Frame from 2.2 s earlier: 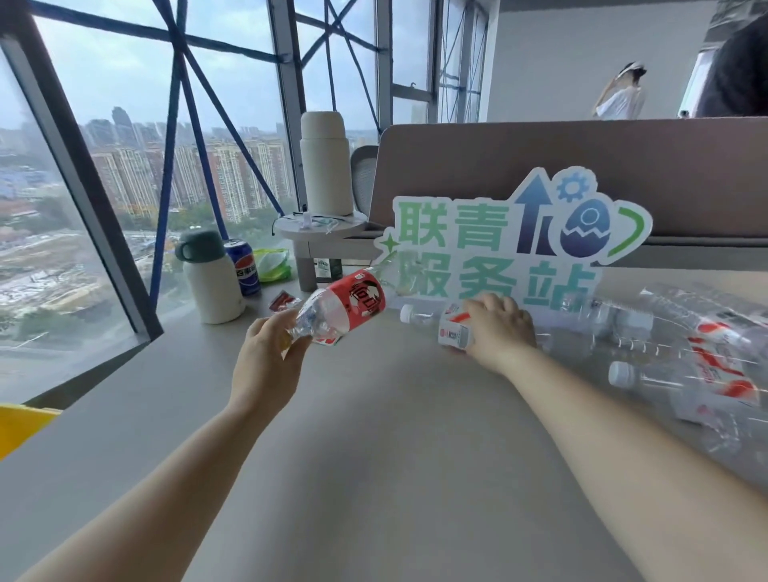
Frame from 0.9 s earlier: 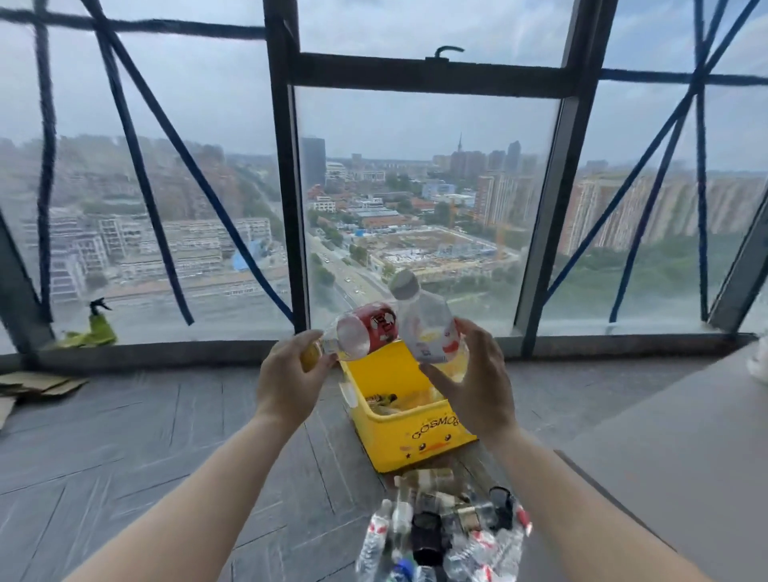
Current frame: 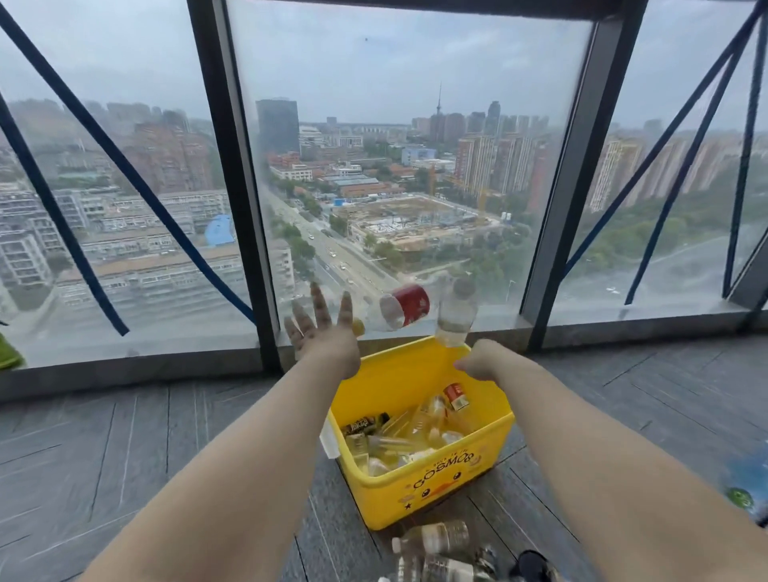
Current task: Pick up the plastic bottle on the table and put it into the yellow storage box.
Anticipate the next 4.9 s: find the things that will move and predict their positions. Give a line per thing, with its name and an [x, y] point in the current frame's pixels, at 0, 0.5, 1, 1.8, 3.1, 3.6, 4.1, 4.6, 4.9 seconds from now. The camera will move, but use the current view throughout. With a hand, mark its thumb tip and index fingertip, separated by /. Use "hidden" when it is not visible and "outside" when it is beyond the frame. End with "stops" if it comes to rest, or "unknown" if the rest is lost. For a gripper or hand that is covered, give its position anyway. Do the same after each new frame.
red-label bottle with yellow cap: [404, 306] [410, 437] stops
clear water bottle with red-white label: hidden hidden hidden hidden hidden hidden outside [425, 472] [420, 276]
large clear plastic bottle: hidden hidden hidden hidden hidden hidden hidden [679, 461] [548, 223]
left hand: [331, 346]/[345, 283] [404, 425]/[377, 366] unknown
right hand: [456, 355]/[473, 346] [485, 438]/[502, 412] unknown

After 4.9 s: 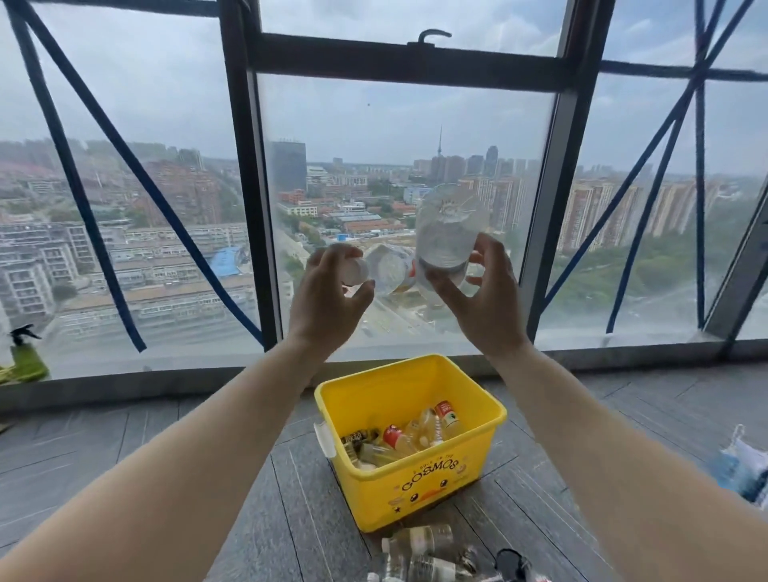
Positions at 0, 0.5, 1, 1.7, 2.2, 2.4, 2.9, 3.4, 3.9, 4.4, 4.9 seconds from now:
left hand: [372, 282]/[355, 244] [400, 394]/[380, 352] outside/[761, 530] unknown
right hand: [427, 269]/[466, 231] [501, 402]/[515, 374] outside unknown

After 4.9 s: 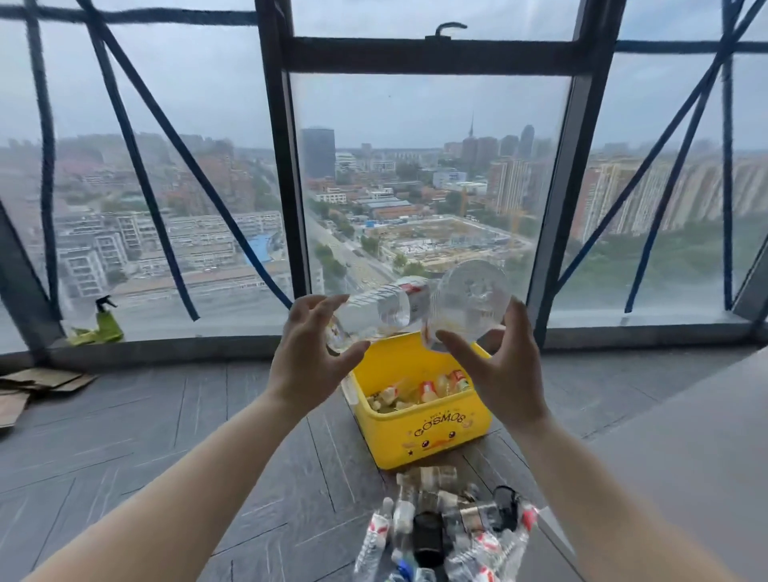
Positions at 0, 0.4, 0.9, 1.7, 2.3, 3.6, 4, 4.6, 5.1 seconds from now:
clear water bottle with red-white label: [382, 311] [386, 267] [396, 308] hidden hidden hidden hidden hidden hidden
wide clear bottle with red-white label: [466, 306] [458, 250] [424, 324] hidden hidden hidden hidden hidden hidden
left hand: [365, 344]/[345, 295] [374, 291]/[355, 252] [382, 320]/[369, 278] [622, 420]/[605, 360] unknown
right hand: [441, 332]/[484, 289] [436, 266]/[475, 240] [433, 314]/[461, 297] [730, 455]/[737, 415] unknown

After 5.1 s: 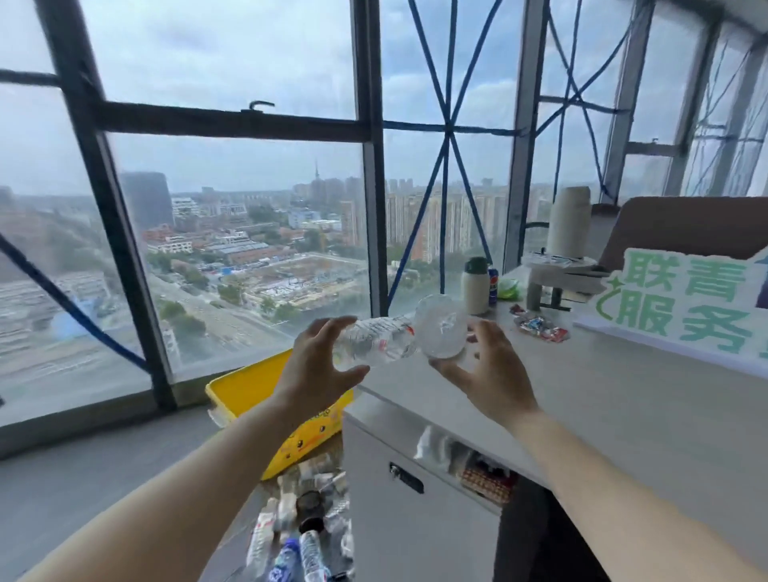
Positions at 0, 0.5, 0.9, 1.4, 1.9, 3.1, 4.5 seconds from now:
ribbed clear bottle with red-white label: [376, 341] [196, 320] [207, 306] [227, 267] hidden hidden hidden
clear bottle with white label: [442, 326] [254, 303] [257, 287] [263, 262] hidden hidden hidden
left hand: [366, 366]/[354, 316] [215, 352]/[193, 317] [218, 335]/[198, 307] [223, 295]/[206, 262] [259, 323]/[250, 299] outside/[767, 417] outside
right hand: [432, 361]/[458, 322] [251, 331]/[277, 304] [251, 309]/[277, 289] [261, 278]/[286, 262] [305, 319]/[321, 308] outside outside

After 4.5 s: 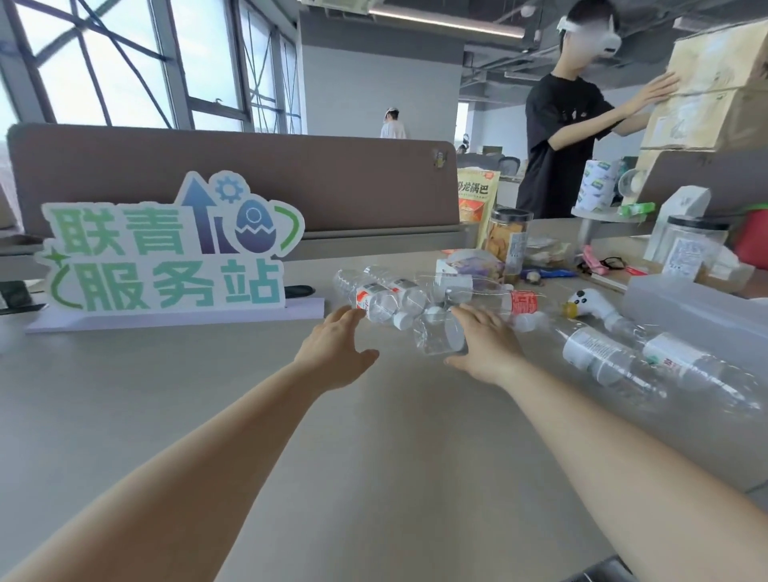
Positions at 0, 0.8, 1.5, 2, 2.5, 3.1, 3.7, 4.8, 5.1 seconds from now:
clear water bottle with red-white label: [370, 298] [375, 292] [176, 424] hidden hidden hidden hidden hidden hidden
wide clear bottle with white label: [454, 331] [460, 326] [367, 427] hidden hidden hidden hidden hidden hidden
left hand: [377, 346]/[361, 304] [411, 302]/[388, 287] [197, 508]/[195, 434] unknown
right hand: [443, 355]/[454, 300] [440, 340]/[439, 300] [345, 454]/[326, 380] unknown

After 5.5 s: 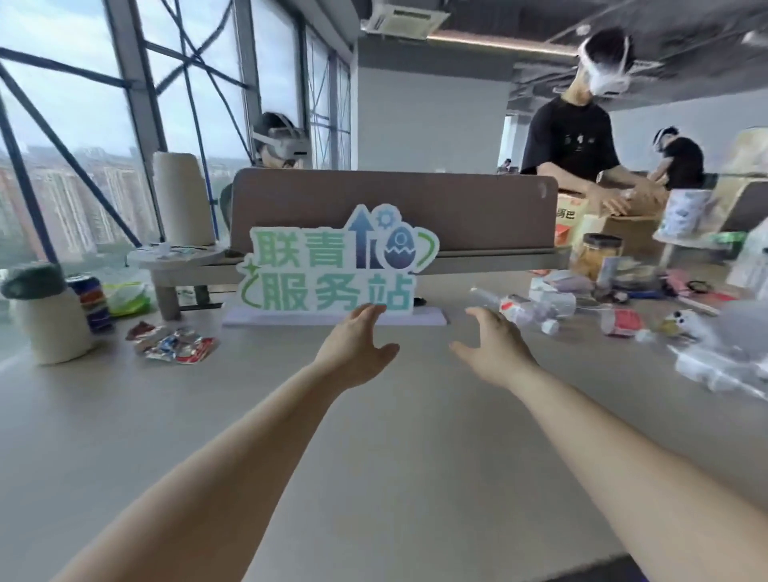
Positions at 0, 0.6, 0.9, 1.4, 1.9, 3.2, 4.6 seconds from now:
clear water bottle with red-white label: [518, 311] [518, 311] [518, 311] [518, 311] [522, 304] outside hidden
clear bottle with white label and cap: [708, 368] [708, 368] [708, 368] [708, 368] [693, 364] [175, 468] hidden
left hand: [397, 340]/[383, 298] [598, 337]/[575, 295] [623, 336]/[596, 295] [588, 330]/[567, 294] [554, 334]/[553, 324] outside unknown
right hand: [450, 341]/[468, 308] [679, 347]/[690, 312] [706, 348]/[711, 312] [671, 354]/[683, 330] [666, 355]/[665, 335] [112, 495]/[116, 408] unknown

